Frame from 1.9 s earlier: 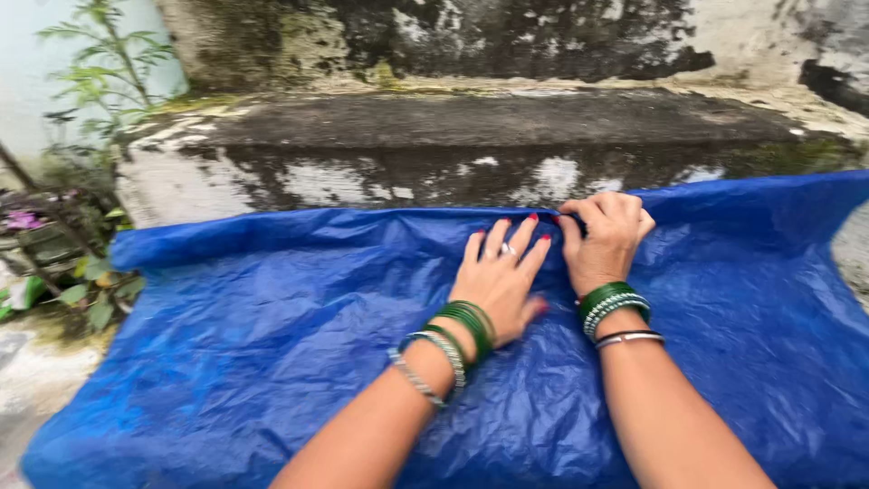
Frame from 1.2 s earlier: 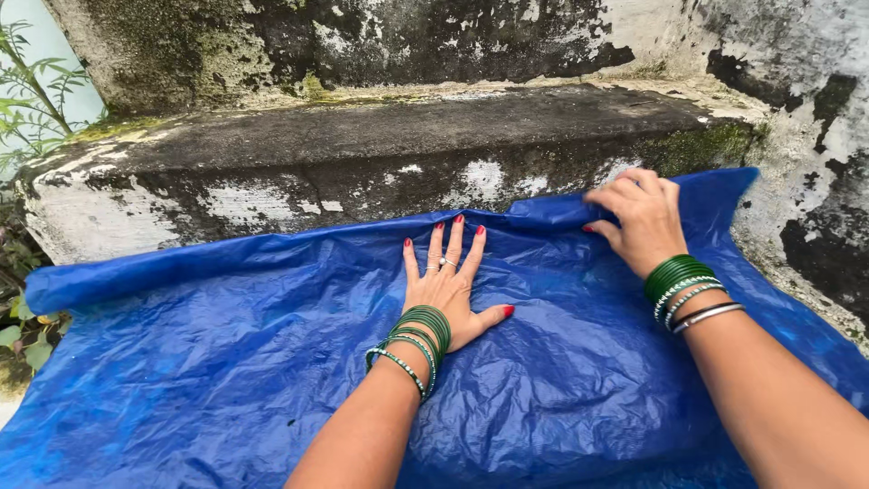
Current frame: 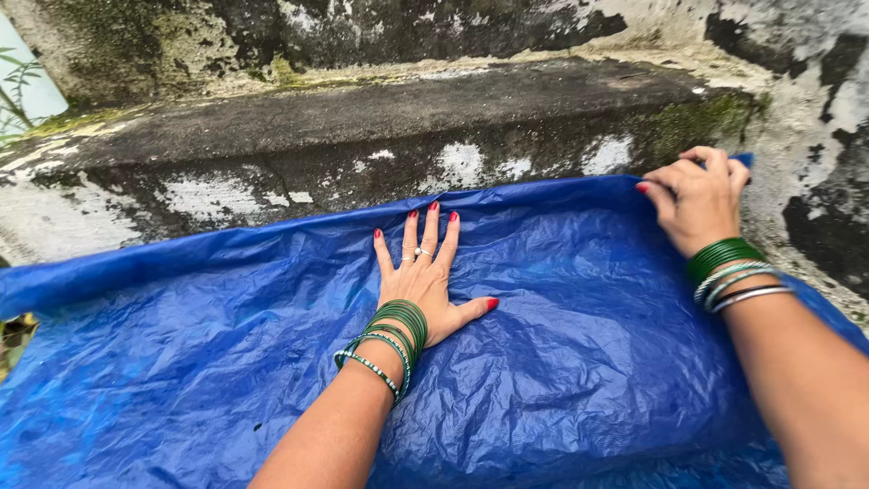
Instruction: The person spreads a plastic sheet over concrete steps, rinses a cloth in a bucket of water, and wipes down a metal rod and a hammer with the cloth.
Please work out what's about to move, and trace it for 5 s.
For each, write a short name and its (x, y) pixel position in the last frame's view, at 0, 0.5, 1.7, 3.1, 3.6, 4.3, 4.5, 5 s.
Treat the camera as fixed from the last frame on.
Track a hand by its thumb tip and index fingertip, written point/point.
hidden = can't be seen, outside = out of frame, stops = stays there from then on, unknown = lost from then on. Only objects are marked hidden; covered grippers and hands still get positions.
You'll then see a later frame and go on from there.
blue plastic sheet: (428, 346) (441, 342) (427, 366) (397, 406) (353, 391) (327, 380) (320, 381) (319, 391)
left hand: (496, 307)/(452, 214) (496, 304)/(452, 213) (481, 297)/(442, 212) (338, 341)/(303, 257) (292, 310)/(232, 246) (86, 303)/(78, 286) (63, 273)/(48, 271) (100, 317)/(93, 305)
right hand: (645, 185)/(654, 178) (587, 230)/(588, 219) (620, 282)/(628, 248) (355, 330)/(339, 288) (370, 260)/(374, 207) (374, 268)/(374, 204) stops

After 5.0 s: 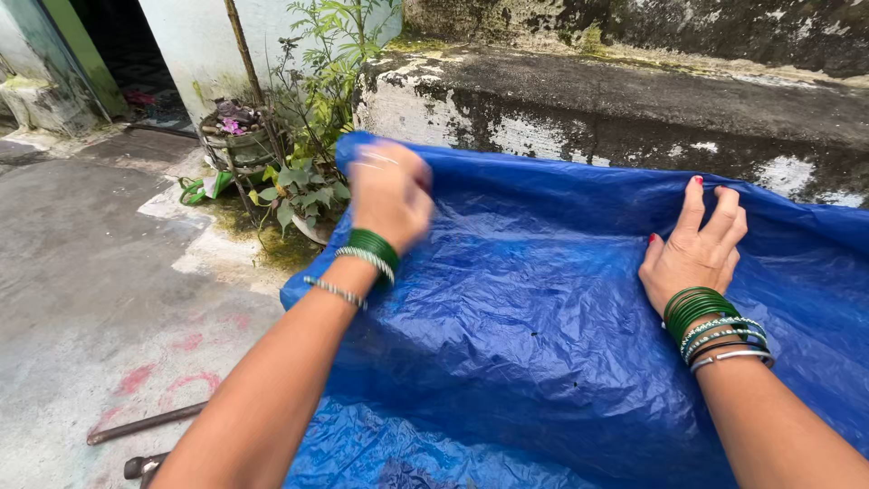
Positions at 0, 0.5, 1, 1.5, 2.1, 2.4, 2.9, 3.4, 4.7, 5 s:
blue plastic sheet: (570, 326) (565, 337) (588, 325) (588, 325) (591, 333) (573, 327) (565, 323) (580, 327) (631, 341) (626, 333)
left hand: (417, 194)/(421, 183) (456, 243)/(425, 193) (475, 226)/(462, 182) (465, 203)/(441, 191) (423, 178)/(425, 160) (431, 147)/(426, 140) (380, 169)/(362, 167) (557, 266)/(562, 200) (670, 291)/(658, 190) (667, 289)/(654, 191)
right hand: (653, 242)/(696, 178) (654, 233)/(695, 183) (661, 232)/(695, 182) (656, 229)/(691, 193) (673, 226)/(701, 185) (695, 220)/(692, 210) (723, 230)/(742, 208) (714, 233)/(777, 189) outside outside

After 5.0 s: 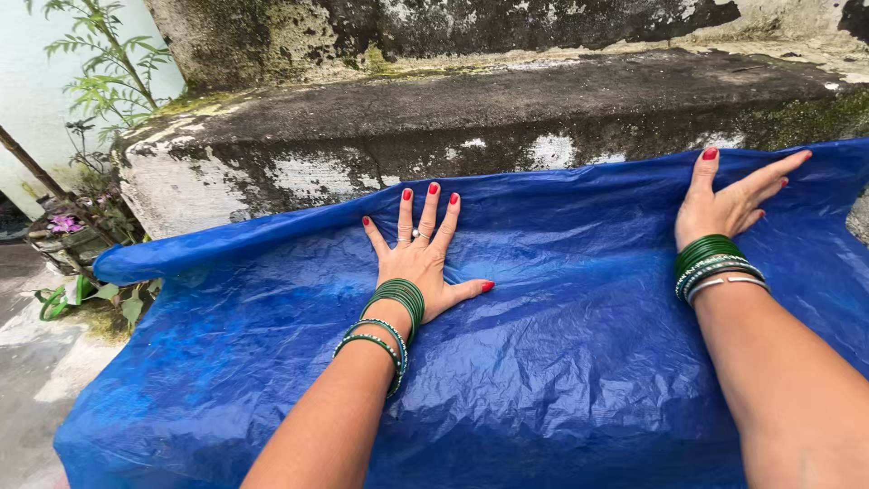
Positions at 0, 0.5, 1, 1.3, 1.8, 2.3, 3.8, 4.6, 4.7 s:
blue plastic sheet: (482, 340) (487, 369) (487, 362) (499, 374) (507, 376) (489, 382) (460, 471) (456, 483) (476, 478)
left hand: (492, 290)/(457, 199) (496, 287)/(463, 198) (490, 282)/(457, 193) (464, 287)/(444, 213) (374, 338)/(347, 275) (381, 343)/(352, 279) outside outside outside
right hand: (707, 155)/(807, 158) (657, 292)/(698, 245) (656, 310)/(682, 272) (655, 305)/(679, 267) (662, 307)/(685, 269) (502, 313)/(510, 275) outside outside outside

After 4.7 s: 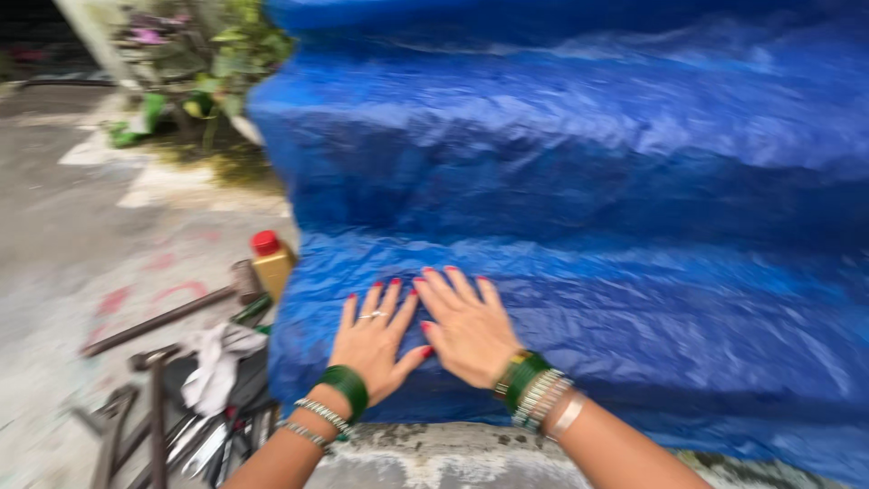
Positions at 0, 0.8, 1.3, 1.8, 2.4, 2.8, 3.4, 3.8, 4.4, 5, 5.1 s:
blue plastic sheet: (570, 217) (548, 218) (526, 203) (530, 198) (546, 209) (570, 216) (521, 216) (422, 244) stops
white cloth: (217, 364) (217, 364) (217, 364) (217, 364) (217, 364) (217, 364) (217, 364) (217, 364) (217, 364) (222, 341) (224, 339)
left hand: (429, 351)/(416, 294) (558, 323)/(545, 267) (583, 321)/(567, 264) (585, 318)/(571, 261) (587, 322)/(567, 264) (590, 325)/(575, 260) (373, 332)/(350, 276) (342, 361)/(311, 305) (233, 407)/(187, 380) (221, 404)/(209, 377) (222, 407)/(210, 380)
right hand: (432, 326)/(428, 282) (587, 311)/(599, 275) (698, 299)/(702, 268) (756, 310)/(774, 285) (748, 301)/(774, 270) (667, 303)/(678, 266) (431, 334)/(425, 290) (391, 341)/(385, 298) (231, 363)/(214, 328) (235, 374)/(220, 348) (234, 377)/(225, 360)

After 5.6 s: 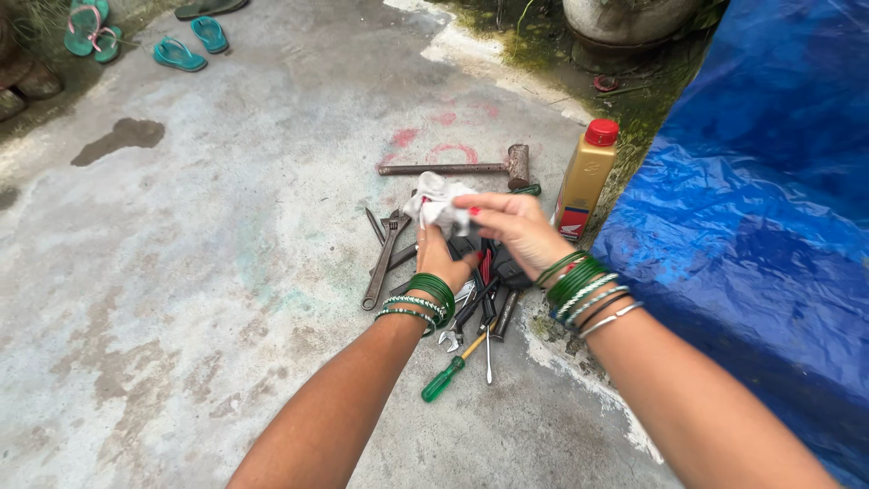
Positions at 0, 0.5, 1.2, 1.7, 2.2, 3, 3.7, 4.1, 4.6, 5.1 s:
white cloth: (441, 202) (548, 210) outside outside outside outside outside outside outside outside
left hand: (476, 257)/(425, 202) (495, 201)/(507, 201) outside outside outside outside outside outside outside outside
right hand: (474, 216)/(457, 206) (617, 220)/(609, 188) outside outside outside outside outside outside outside outside

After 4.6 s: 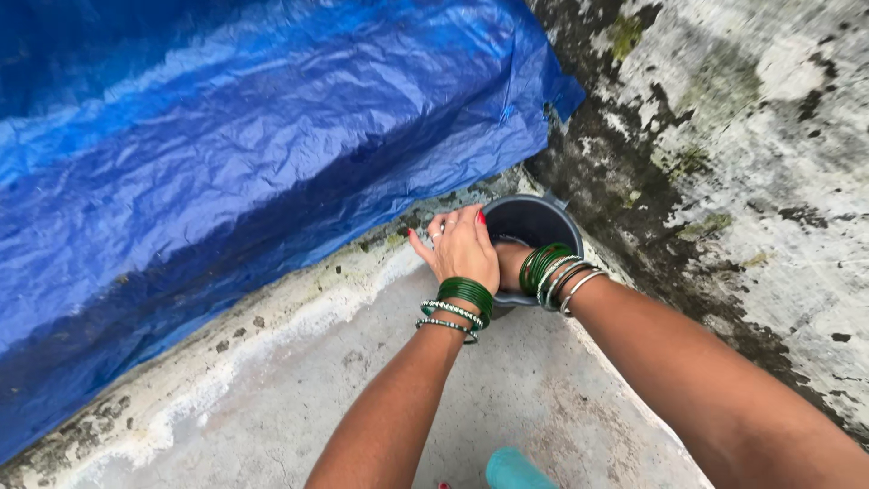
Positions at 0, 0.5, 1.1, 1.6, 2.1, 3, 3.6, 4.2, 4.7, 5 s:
white cloth: (506, 270) (501, 269) (506, 258) (516, 245) (524, 227) (552, 238) (566, 214) hidden hidden hidden
left hand: (478, 220)/(481, 208) (477, 219)/(480, 207) (477, 219)/(480, 204) (476, 215)/(471, 202) (501, 195)/(506, 191) (530, 193)/(517, 183) (494, 189)/(531, 203) (488, 187)/(538, 217) (488, 185)/(540, 207) (466, 179)/(502, 187)
right hand: (484, 286)/(485, 278) (488, 250)/(492, 245) (489, 237)/(492, 252) (496, 244)/(488, 228) (526, 184)/(528, 232) (542, 200)/(525, 201) (551, 186)/(549, 209) (534, 187)/(533, 221) (530, 174)/(529, 214) (486, 170)/(491, 203)

